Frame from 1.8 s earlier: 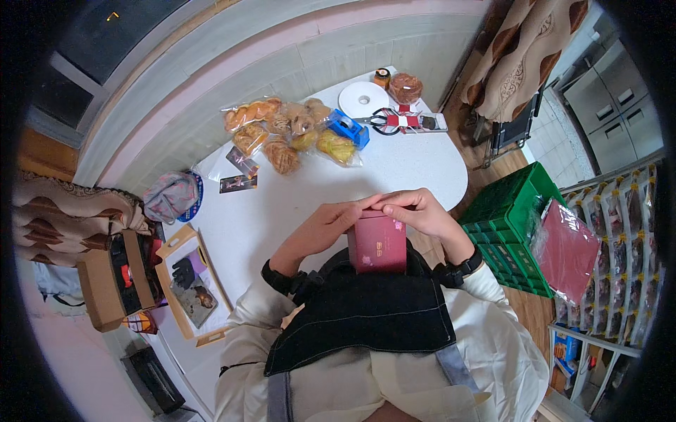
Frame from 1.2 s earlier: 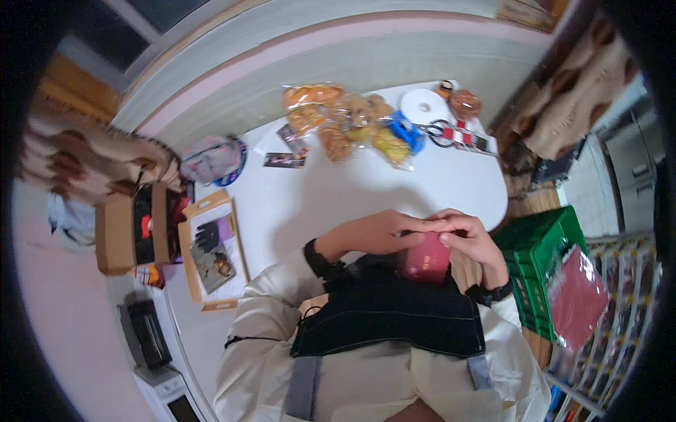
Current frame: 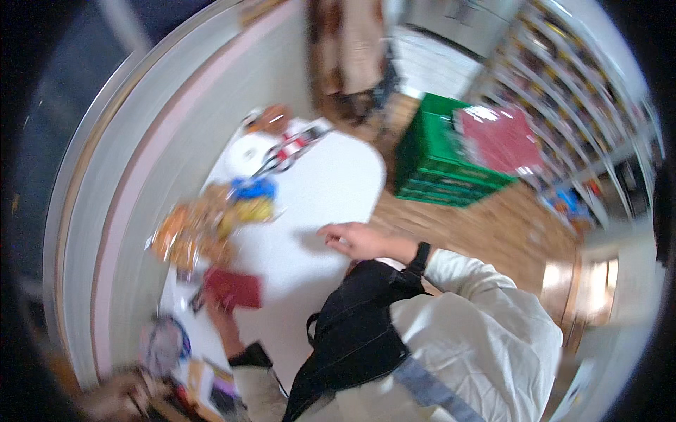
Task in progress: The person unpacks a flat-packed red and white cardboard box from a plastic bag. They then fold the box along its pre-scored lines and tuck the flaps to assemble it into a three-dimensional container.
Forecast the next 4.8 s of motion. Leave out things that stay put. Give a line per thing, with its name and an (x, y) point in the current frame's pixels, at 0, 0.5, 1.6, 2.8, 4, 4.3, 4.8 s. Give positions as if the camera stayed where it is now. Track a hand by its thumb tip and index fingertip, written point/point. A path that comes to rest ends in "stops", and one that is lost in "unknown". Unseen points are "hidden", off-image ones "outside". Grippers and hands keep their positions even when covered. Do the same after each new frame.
small red gift box: (233, 289) (190, 309) stops
large clear plastic bag: (499, 139) (499, 139) (511, 121) (327, 320) (291, 345) (260, 421) (291, 372)
red and white cardboard box blank: (500, 139) (500, 139) (514, 119) (316, 310) (291, 340) (254, 404) (286, 357)
red and white printed cardboard sheets: hidden hidden hidden (310, 307) (291, 335) outside (307, 403)
left hand: (217, 293)/(210, 279) (191, 305)/(190, 303) (400, 185)/(396, 183) (300, 396)/(297, 377) (314, 417)/(305, 402) outside outside
right hand: (330, 246)/(321, 235) (456, 202)/(454, 199) (524, 140)/(524, 142) (353, 346)/(331, 344) (334, 249)/(324, 244) outside (297, 391)/(263, 366)

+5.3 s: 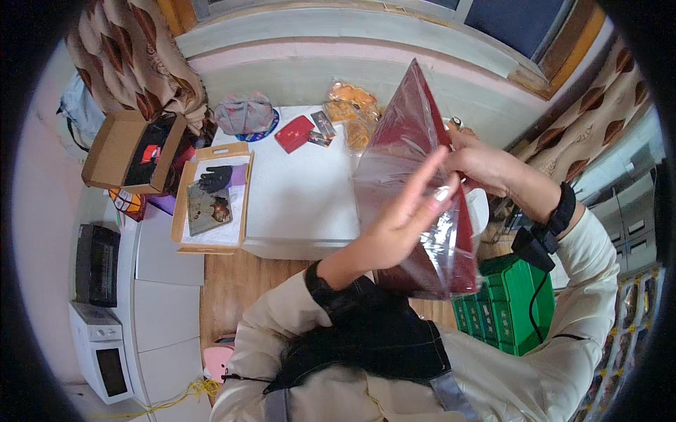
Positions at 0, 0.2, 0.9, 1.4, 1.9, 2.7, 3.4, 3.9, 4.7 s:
large clear plastic bag: (414, 190) (440, 192) (382, 101) (348, 84) (338, 102) (306, 186) (314, 214) (265, 219) (178, 153)
red and white cardboard box blank: (417, 190) (443, 194) (386, 109) (352, 93) (335, 111) (300, 193) (306, 221) stops
left hand: (439, 203)/(434, 149) (425, 217)/(423, 158) (251, 184)/(261, 189) (192, 143)/(209, 136) (202, 107)/(203, 111) (178, 192)/(194, 198) (206, 239)/(210, 242) (199, 214)/(205, 216) (128, 209)/(133, 203)
right hand: (435, 160)/(427, 156) (460, 165)/(453, 156) (503, 152)/(502, 135) (458, 170)/(458, 149) (416, 167)/(413, 154) (363, 175)/(373, 162) (395, 220)/(393, 225) (379, 236)/(385, 233) (371, 266)/(355, 241)

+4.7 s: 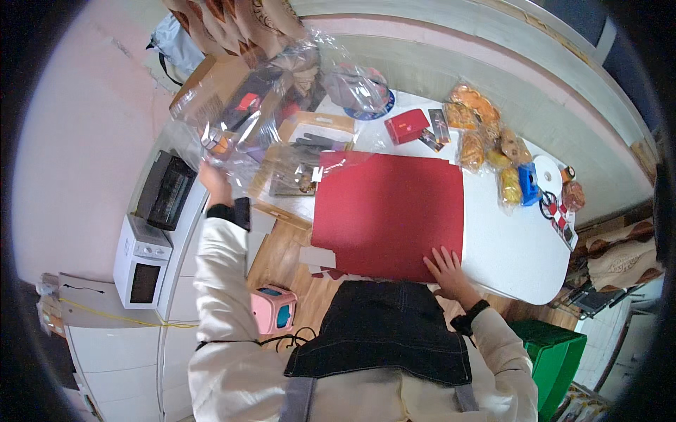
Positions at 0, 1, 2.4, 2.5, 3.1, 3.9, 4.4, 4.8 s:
large clear plastic bag: (269, 116) (301, 177) stops
red and white cardboard box blank: (391, 216) (391, 215) (472, 186) (469, 190) (459, 176) (425, 159) (463, 176) (435, 179)
left hand: (204, 159)/(211, 154) (320, 219)/(314, 206) (395, 206)/(390, 188) (391, 207)/(387, 191) (395, 217)/(394, 201) (371, 198)/(382, 183) (416, 225)/(416, 205) (393, 235)/(395, 220)
right hand: (432, 289)/(427, 260) (415, 284)/(415, 254) (563, 260)/(566, 248) (562, 276)/(567, 262) (464, 280)/(476, 245) (516, 293)/(518, 272) (477, 240)/(472, 243) (449, 301)/(447, 296)

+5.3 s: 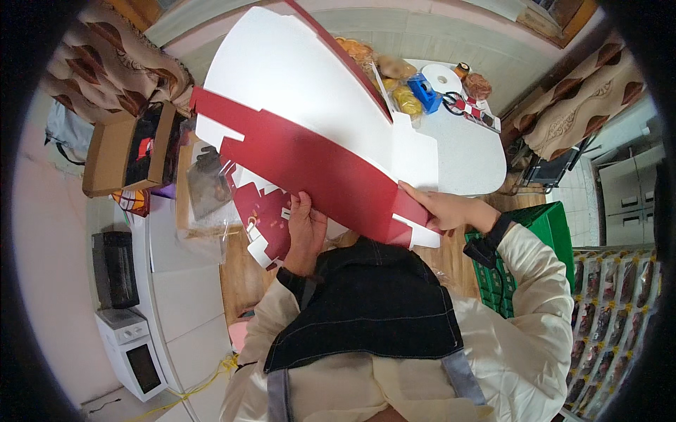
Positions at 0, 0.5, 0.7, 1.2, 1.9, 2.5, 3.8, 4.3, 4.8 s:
red and white cardboard box blank: (317, 127) (347, 151) (343, 192) (377, 197) (386, 198) (360, 189) (362, 175) (365, 190) (359, 193)
left hand: (301, 191)/(302, 177) (333, 225)/(330, 212) (331, 249)/(346, 185) (346, 267)/(380, 206) (360, 259)/(390, 214) (350, 252)/(373, 208) (353, 214)/(357, 196) (364, 241)/(366, 230) (361, 240)/(360, 234)
right hand: (433, 225)/(402, 186) (389, 167)/(380, 175) (375, 186)/(367, 186) (402, 221)/(403, 208) (435, 228)/(435, 221) (414, 251)/(405, 223) (400, 222)/(401, 197) (392, 243)/(391, 220) (394, 233)/(395, 228)

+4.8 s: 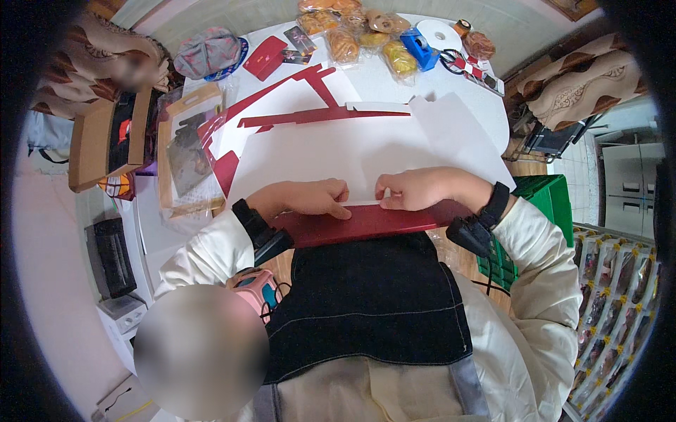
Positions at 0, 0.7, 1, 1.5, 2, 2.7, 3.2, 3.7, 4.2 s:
red and white cardboard box blank: (343, 160) (344, 167) (342, 171) (345, 167) (339, 166) (350, 141) (350, 146) (344, 141) (367, 139)
left hand: (346, 213)/(345, 204) (317, 254)/(316, 212) (311, 257)/(311, 230) (296, 243)/(300, 229) (292, 240)/(296, 227) (296, 194)/(300, 163) (290, 202)/(290, 179) (276, 191)/(277, 156) (251, 184)/(252, 150)
right hand: (381, 206)/(384, 200) (403, 214)/(408, 210) (417, 223)/(416, 217) (435, 245)/(434, 204) (434, 230)/(434, 208) (390, 180)/(396, 160) (377, 209)/(370, 173) (397, 177)/(395, 145) (481, 159)/(490, 142)

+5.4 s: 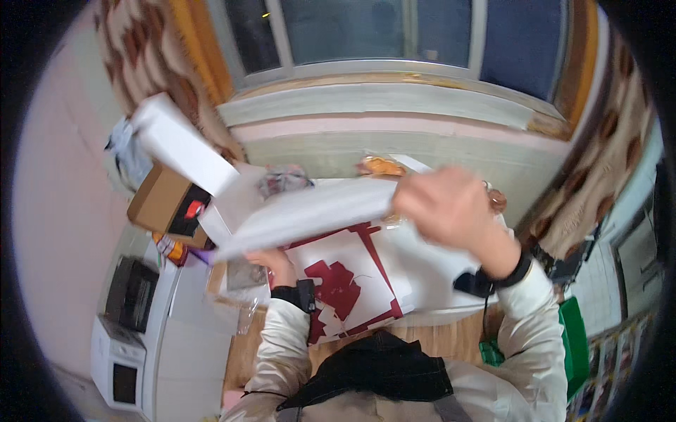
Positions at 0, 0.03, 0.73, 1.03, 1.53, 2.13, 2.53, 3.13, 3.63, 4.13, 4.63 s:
red and white cardboard box blank: (306, 211) (301, 216) (362, 263) (362, 265) (350, 264) (349, 244) (369, 254) (357, 274) (351, 297) (362, 293) (356, 299)
left hand: (269, 234)/(248, 239) (278, 245)/(260, 246) (323, 296)/(320, 272) (362, 333)/(361, 316) (313, 329)/(321, 318) (231, 303)/(231, 286) (330, 310)/(337, 281) (282, 306)/(270, 292) (255, 333)/(232, 333) (346, 348)/(358, 306) (338, 344)/(356, 324)
right hand: (402, 207)/(406, 205) (389, 230)/(390, 229) (369, 323)/(365, 320) (358, 333)/(354, 327) (394, 275)/(375, 270) (404, 237)/(393, 233) (397, 281)/(380, 263) (392, 289)/(390, 282) (380, 318)/(379, 319) (380, 316)/(385, 322) (378, 346)/(372, 322)

